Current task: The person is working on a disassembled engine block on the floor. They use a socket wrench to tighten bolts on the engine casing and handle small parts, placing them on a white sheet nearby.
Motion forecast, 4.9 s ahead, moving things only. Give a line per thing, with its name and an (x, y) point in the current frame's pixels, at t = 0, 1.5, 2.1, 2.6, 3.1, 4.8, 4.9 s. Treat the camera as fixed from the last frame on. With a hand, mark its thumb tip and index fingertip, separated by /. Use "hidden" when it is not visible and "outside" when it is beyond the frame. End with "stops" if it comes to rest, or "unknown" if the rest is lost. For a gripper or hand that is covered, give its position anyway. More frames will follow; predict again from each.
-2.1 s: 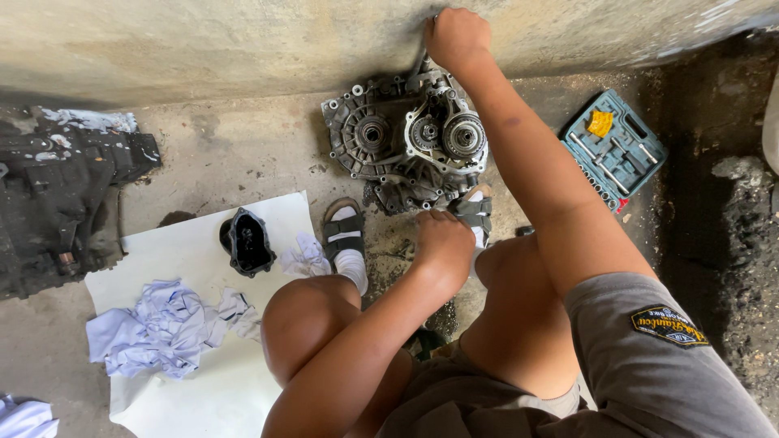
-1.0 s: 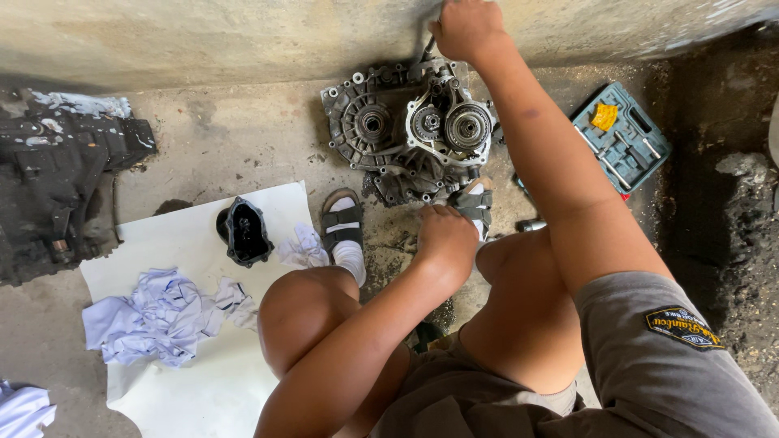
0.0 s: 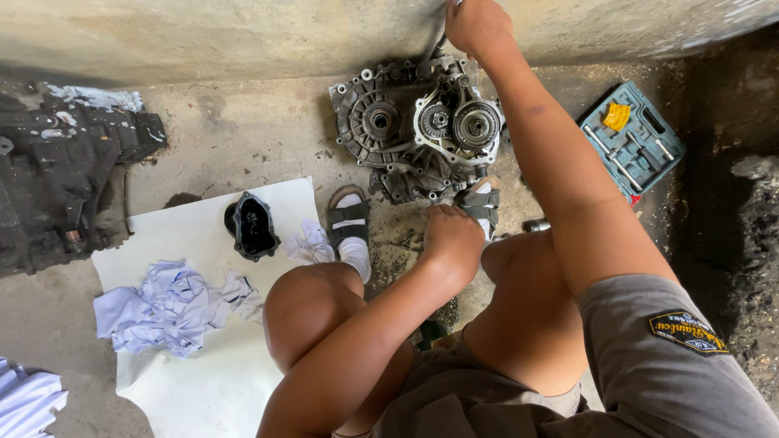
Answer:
left hand: (458, 246)/(453, 219) (459, 250)/(453, 220) (459, 244)/(454, 220) (479, 248)/(475, 223) (480, 253)/(471, 218) (472, 255)/(469, 223) (470, 253)/(467, 220)
right hand: outside/(461, 13) (439, 21)/(454, 21) (454, 22)/(446, 1) unknown

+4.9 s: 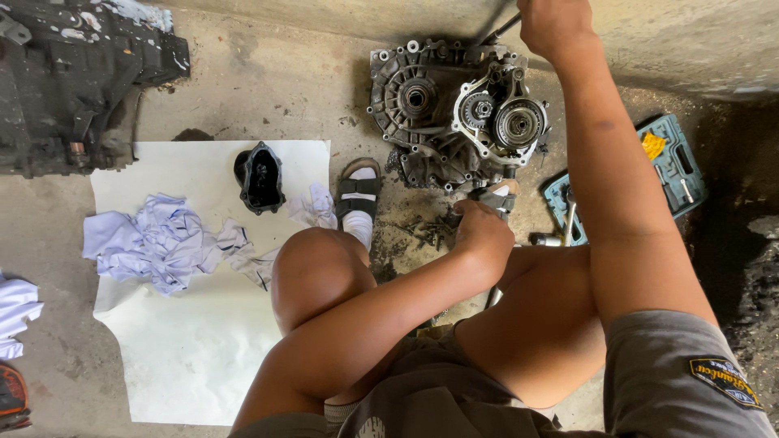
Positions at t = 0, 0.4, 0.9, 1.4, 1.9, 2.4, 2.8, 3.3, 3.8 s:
large white sheet: (212, 282) (212, 282) (212, 282) (212, 282) (211, 276) (212, 270) (213, 268) (225, 262) (227, 244)
left hand: (479, 253)/(483, 220) (479, 256)/(483, 222) (479, 255)/(484, 222) (417, 252)/(417, 224) (303, 134)/(286, 154) (285, 131)/(293, 158) (288, 131)/(295, 152) (321, 124)/(324, 138) (349, 115)/(342, 126)

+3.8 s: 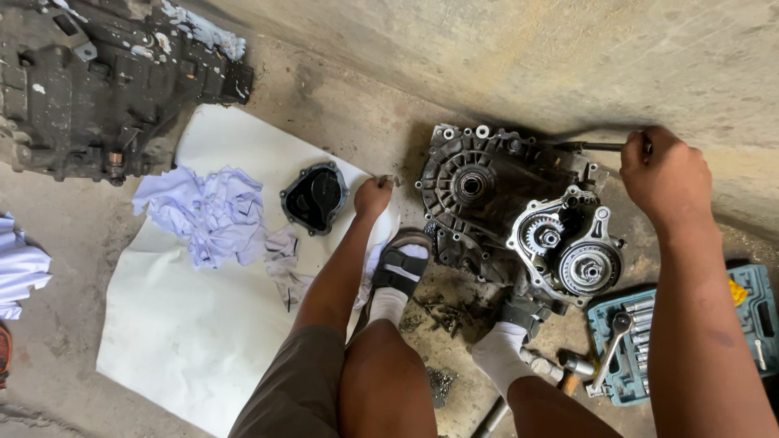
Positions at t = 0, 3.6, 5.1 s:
large white sheet: (237, 277) (264, 280) (264, 280)
crumpled lavender rags: (204, 213) (214, 210) (213, 226)
left hand: (396, 173)/(387, 180) (237, 223)/(209, 216) (342, 326)/(332, 309)

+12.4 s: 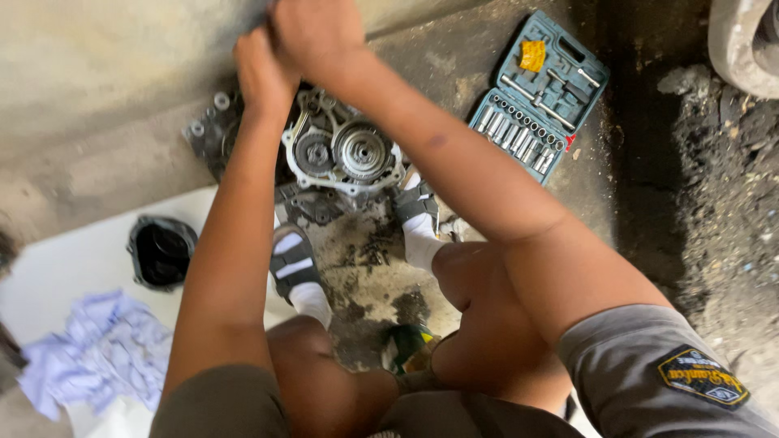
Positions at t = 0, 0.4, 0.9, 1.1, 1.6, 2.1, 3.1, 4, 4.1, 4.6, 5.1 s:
long socket extension bar: hidden hidden hidden hidden hidden (302, 21) (280, 20) (302, 17) (301, 17) (311, 21) (292, 21)
chrome ratchet wrench: hidden (504, 173) (504, 173) (504, 173) hidden hidden (493, 144) (301, 38) (299, 34) (313, 82) (293, 86)
left hand: (294, 38)/(285, 38) (286, 48)/(271, 49) (286, 40)/(274, 29) (288, 44)/(280, 36) (310, 49)/(299, 41) (307, 23)/(296, 7) (295, 18)/(282, 15) (315, 19)/outside (313, 20)/(311, 1) (315, 21)/(320, 21) (297, 22)/(307, 22)
right hand: (282, 19)/(288, 15) (256, 16)/(264, 2) (252, 28)/(265, 9) (260, 35)/(265, 11) (295, 32)/(298, 14) (349, 35)/(372, 24) (480, 147)/(498, 135) outside/(335, 28) outside/(332, 22) outside/(323, 13) outside/(305, 20)

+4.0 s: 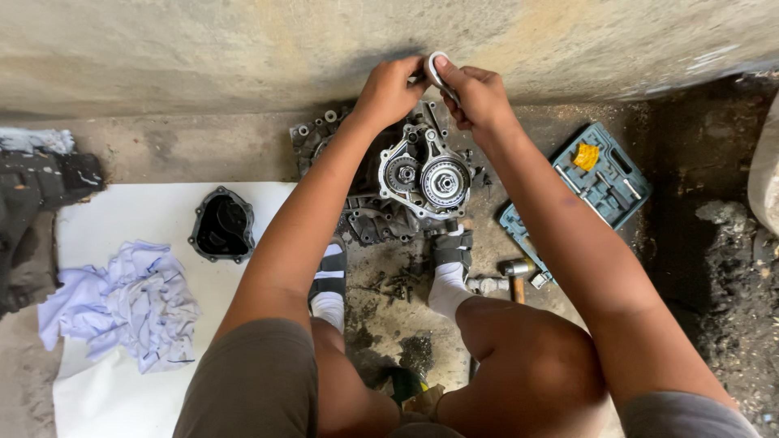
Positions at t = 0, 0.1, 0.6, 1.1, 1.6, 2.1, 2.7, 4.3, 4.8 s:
chrome ratchet wrench: (447, 88) (444, 85) (429, 122) (413, 121) (455, 76) (445, 95) (472, 82) (481, 70) (468, 67)
left hand: (429, 81)/(432, 65) (427, 82)/(430, 68) (428, 83)/(431, 83) (414, 79)/(422, 81) (425, 83)/(423, 63) (420, 79)/(417, 71) (425, 83)/(420, 70) (430, 83)/(429, 64) (427, 81)/(421, 69)
right hand: (441, 58)/(447, 91) (437, 54)/(445, 86) (441, 50)/(437, 79) (437, 54)/(422, 79) (446, 88)/(449, 77) (434, 96)/(438, 86) (459, 88)/(444, 69) (453, 82)/(449, 63) (429, 74)/(441, 69)

